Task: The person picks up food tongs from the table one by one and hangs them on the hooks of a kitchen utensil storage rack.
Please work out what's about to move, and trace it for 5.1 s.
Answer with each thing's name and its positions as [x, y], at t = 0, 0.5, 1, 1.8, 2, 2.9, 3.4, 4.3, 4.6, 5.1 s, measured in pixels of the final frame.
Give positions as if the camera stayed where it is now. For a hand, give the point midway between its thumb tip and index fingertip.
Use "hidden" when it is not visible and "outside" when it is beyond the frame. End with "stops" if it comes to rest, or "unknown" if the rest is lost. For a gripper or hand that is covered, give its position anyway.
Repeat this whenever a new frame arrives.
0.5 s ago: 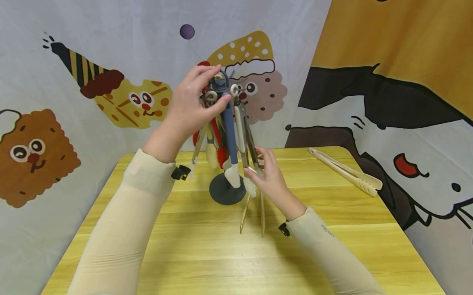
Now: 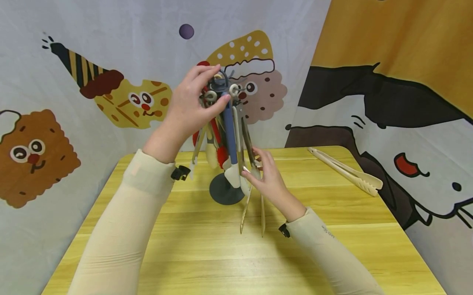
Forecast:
beige plastic tongs: [255, 199] [255, 199] [255, 199] [255, 199] [255, 199] [260, 197] [266, 194] [270, 185] [271, 176] [273, 164]
right hand: [248, 160] [247, 160] [254, 163] [258, 184] [256, 189] [260, 193] [264, 199] [272, 187] [275, 177] [275, 167]

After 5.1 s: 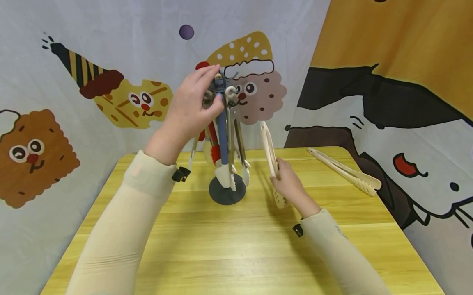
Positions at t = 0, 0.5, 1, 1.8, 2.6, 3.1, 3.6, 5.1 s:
beige plastic tongs: [272, 164] [271, 159] [270, 155] [270, 136] [265, 125] [261, 123] [258, 121] [252, 119]
right hand: [274, 167] [274, 164] [272, 162] [270, 150] [267, 141] [264, 138] [262, 137] [258, 134]

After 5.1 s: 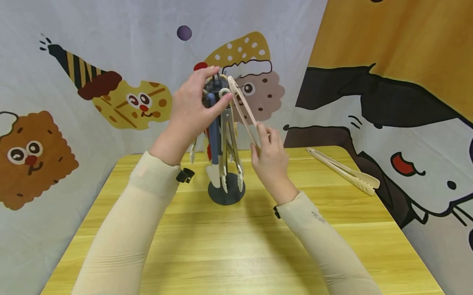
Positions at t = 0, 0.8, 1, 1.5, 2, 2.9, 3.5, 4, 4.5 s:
beige plastic tongs: [250, 120] [248, 121] [245, 122] [241, 124] [228, 137] stops
right hand: [256, 134] [250, 134] [249, 135] [253, 138] [268, 143] [321, 152] [341, 164] [350, 176] [355, 179]

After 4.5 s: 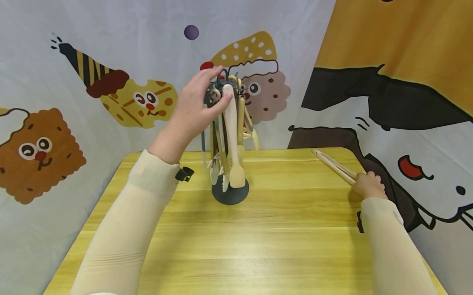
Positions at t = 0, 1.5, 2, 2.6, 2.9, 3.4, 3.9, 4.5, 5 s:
beige plastic tongs: [350, 175] [339, 162] [331, 155] [321, 144] [311, 136] [295, 128] [287, 124] [282, 123] [277, 121]
right hand: [360, 181] [349, 170] [340, 168] [328, 159] [319, 155] [304, 151] [297, 149] [292, 149] [288, 149]

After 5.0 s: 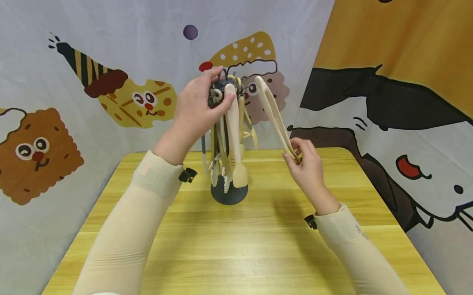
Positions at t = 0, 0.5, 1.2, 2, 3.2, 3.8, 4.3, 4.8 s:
beige plastic tongs: [278, 120] [273, 118] [267, 120] [261, 121] [252, 123] [249, 123] stops
right hand: [288, 148] [285, 146] [282, 146] [277, 146] [262, 150] [257, 151] [257, 152] unknown

